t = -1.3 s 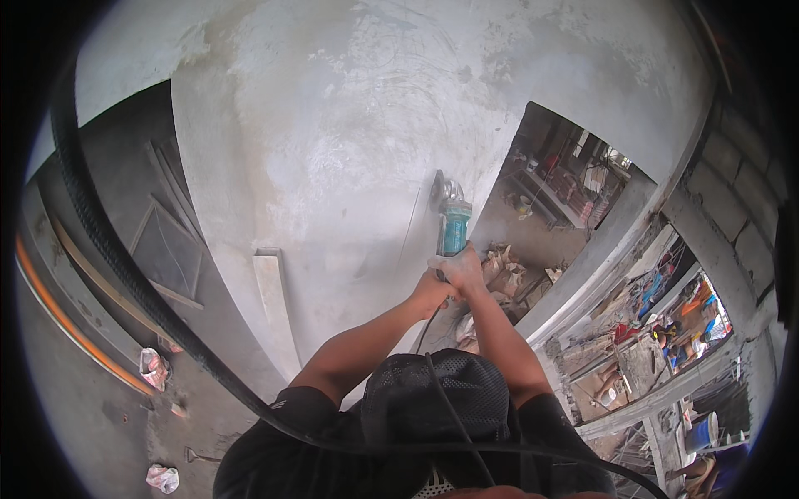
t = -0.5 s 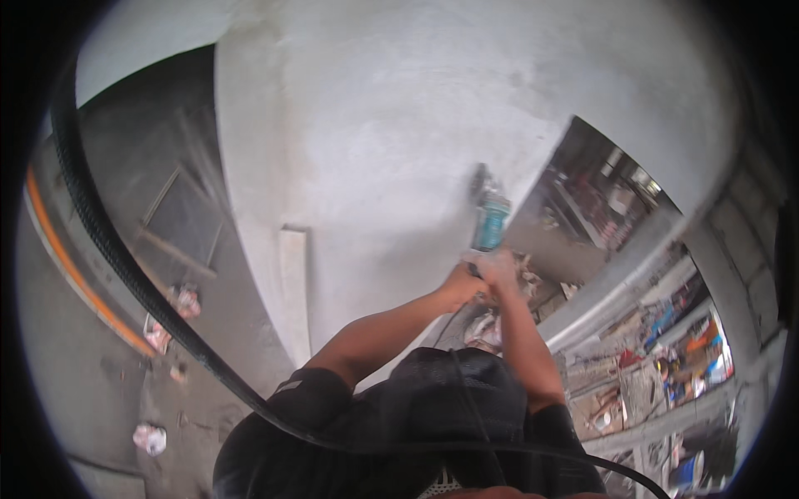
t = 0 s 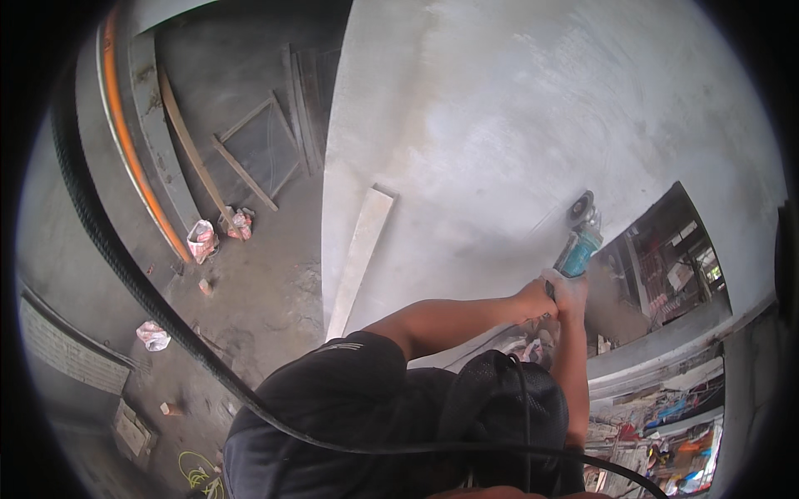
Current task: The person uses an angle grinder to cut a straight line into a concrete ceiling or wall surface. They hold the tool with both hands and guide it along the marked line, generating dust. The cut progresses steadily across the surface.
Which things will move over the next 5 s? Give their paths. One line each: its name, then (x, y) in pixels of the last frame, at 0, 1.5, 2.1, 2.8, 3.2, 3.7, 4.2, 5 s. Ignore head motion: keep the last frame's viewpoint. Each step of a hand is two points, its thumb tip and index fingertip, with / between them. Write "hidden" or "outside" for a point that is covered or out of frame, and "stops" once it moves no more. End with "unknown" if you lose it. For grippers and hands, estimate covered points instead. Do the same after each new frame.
teal corded angle grinder: (579, 247) (577, 237) (573, 242) (553, 259) (549, 255) (547, 253) (547, 250) (561, 241)
left hand: (554, 314)/(555, 298) (550, 308)/(556, 291) (548, 311)/(553, 296) (528, 329)/(534, 316) (527, 323)/(531, 311) (526, 320)/(531, 307) (527, 317)/(532, 307) (538, 312)/(543, 295)
right hand: (545, 271)/(560, 267) (544, 261)/(569, 261) (541, 266)/(564, 265) (521, 286)/(545, 284) (519, 281)/(544, 280) (519, 279)/(544, 278) (518, 277)/(542, 277) (529, 267)/(554, 267)

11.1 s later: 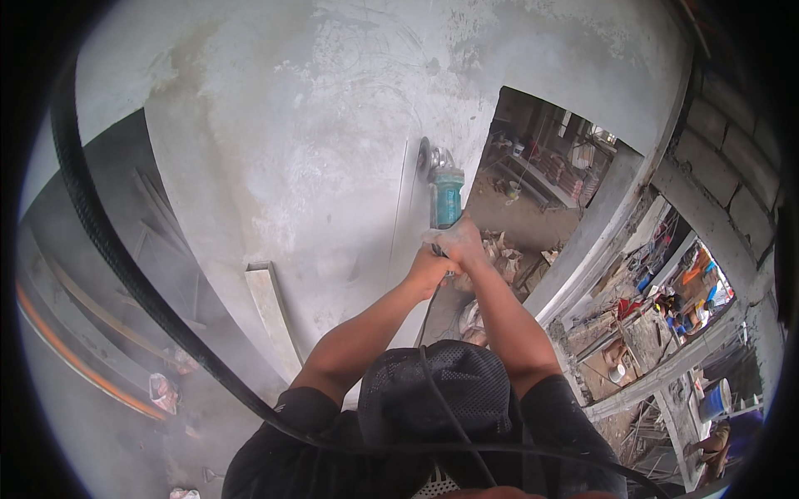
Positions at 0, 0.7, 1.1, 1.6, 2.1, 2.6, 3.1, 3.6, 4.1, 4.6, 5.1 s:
teal corded angle grinder: (446, 195) (446, 188) (445, 188) (446, 187) (454, 176) (451, 178) (450, 178) (452, 174) (452, 173) (449, 173) (453, 167)
left hand: (461, 269)/(456, 251) (459, 262)/(455, 245) (457, 261)/(454, 244) (460, 258)/(455, 242) (465, 250)/(461, 236) (464, 249)/(461, 238) (462, 249)/(460, 239) (466, 247)/(464, 234) stops
right hand: (429, 235)/(456, 220) (428, 228)/(453, 214) (427, 227)/(452, 215) (429, 226)/(456, 213) (436, 218)/(462, 204) (432, 217)/(459, 205) (431, 218)/(455, 209) (436, 215)/(460, 201) stops

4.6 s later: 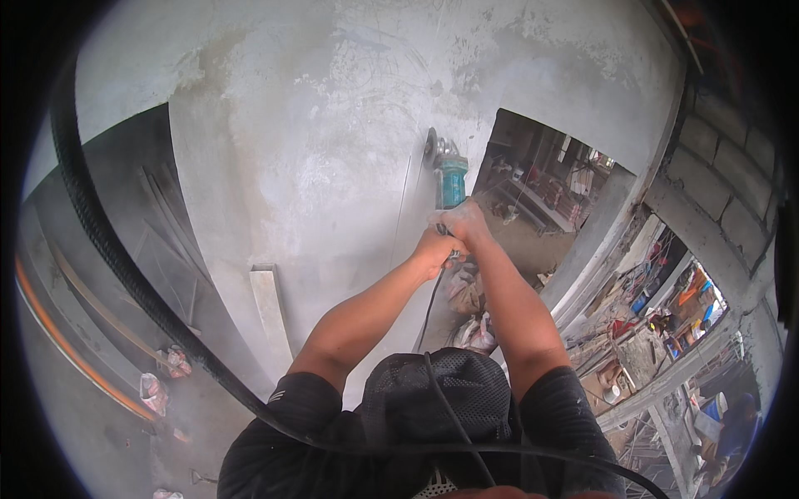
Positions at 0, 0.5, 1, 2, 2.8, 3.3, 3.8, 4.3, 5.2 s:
teal corded angle grinder: (451, 181) (454, 174) (460, 171) (453, 171) (457, 163) (457, 161) (458, 159) (460, 157) (456, 171)
left hand: (465, 249)/(464, 239) (470, 245)/(467, 234) (471, 241)/(469, 232) (466, 242)/(466, 231) (470, 234)/(468, 225) (471, 231)/(468, 222) (473, 228)/(470, 219) (474, 227)/(471, 218) (468, 242)/(465, 231)
right hand: (434, 219)/(454, 214) (438, 215)/(456, 209) (441, 209)/(454, 209) (434, 209)/(452, 208) (439, 200)/(451, 201) (440, 198)/(454, 198) (439, 196)/(452, 198) (440, 195)/(454, 196) (438, 209)/(449, 210)

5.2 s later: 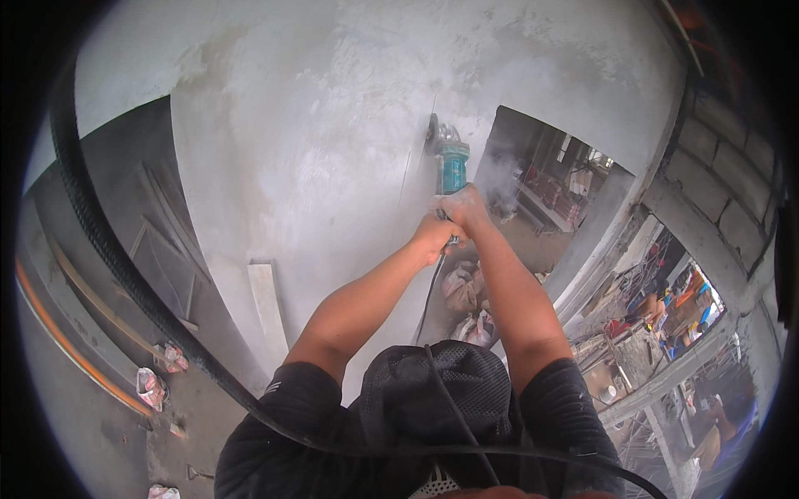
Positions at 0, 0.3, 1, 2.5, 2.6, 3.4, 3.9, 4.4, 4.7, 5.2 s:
teal corded angle grinder: (453, 166) (449, 178) (440, 209) (431, 194) (431, 194) (431, 187) (430, 188) (433, 181) (435, 175) (435, 175)
left hand: (464, 235)/(462, 225) (459, 244)/(458, 234) (453, 282)/(450, 266) (440, 268)/(439, 254) (440, 267)/(439, 253) (446, 255)/(443, 242) (446, 255)/(443, 243) (447, 248)/(444, 235) stops
right hand: (435, 203)/(446, 204) (432, 213)/(454, 206) (422, 248)/(445, 235) (410, 230)/(440, 220) (411, 229)/(440, 219) (412, 223)/(438, 213) (412, 224)/(437, 213) (415, 216)/(441, 207) stops

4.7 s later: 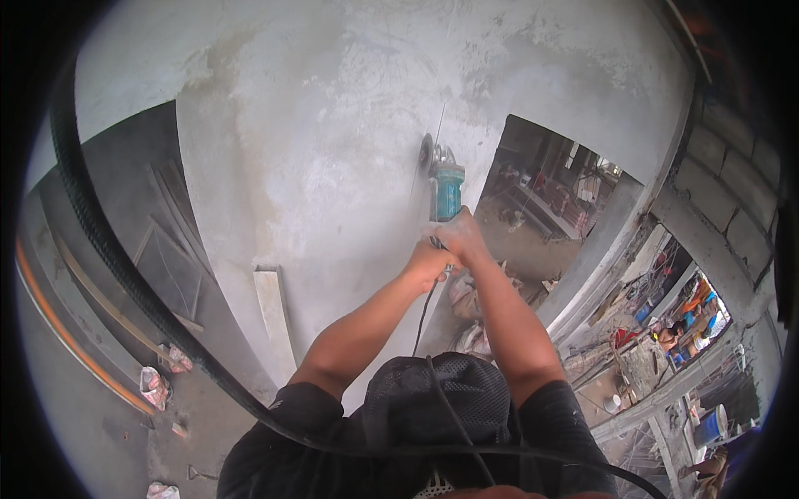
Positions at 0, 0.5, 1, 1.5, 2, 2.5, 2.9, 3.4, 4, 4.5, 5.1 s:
teal corded angle grinder: (446, 191) (446, 191) (444, 192) (448, 182) (448, 179) (448, 180) (452, 180) (457, 166) (455, 167) (453, 171) (457, 163)
left hand: (459, 263)/(456, 249) (459, 261)/(457, 250) (458, 261)/(455, 250) (463, 256)/(460, 242) (461, 251)/(459, 240) (460, 250)/(459, 240) (464, 252)/(462, 241) (468, 240)/(467, 231) (468, 240)/(465, 233) (467, 242)/(463, 235) (470, 237)/(468, 225)
right hand: (426, 229)/(452, 220) (425, 228)/(453, 219) (427, 230)/(452, 221) (431, 221)/(457, 213) (430, 217)/(450, 215) (429, 216)/(448, 215) (434, 218)/(449, 216) (436, 205)/(450, 208) (433, 207)/(456, 201) (432, 212)/(452, 206) (439, 204)/(453, 205)

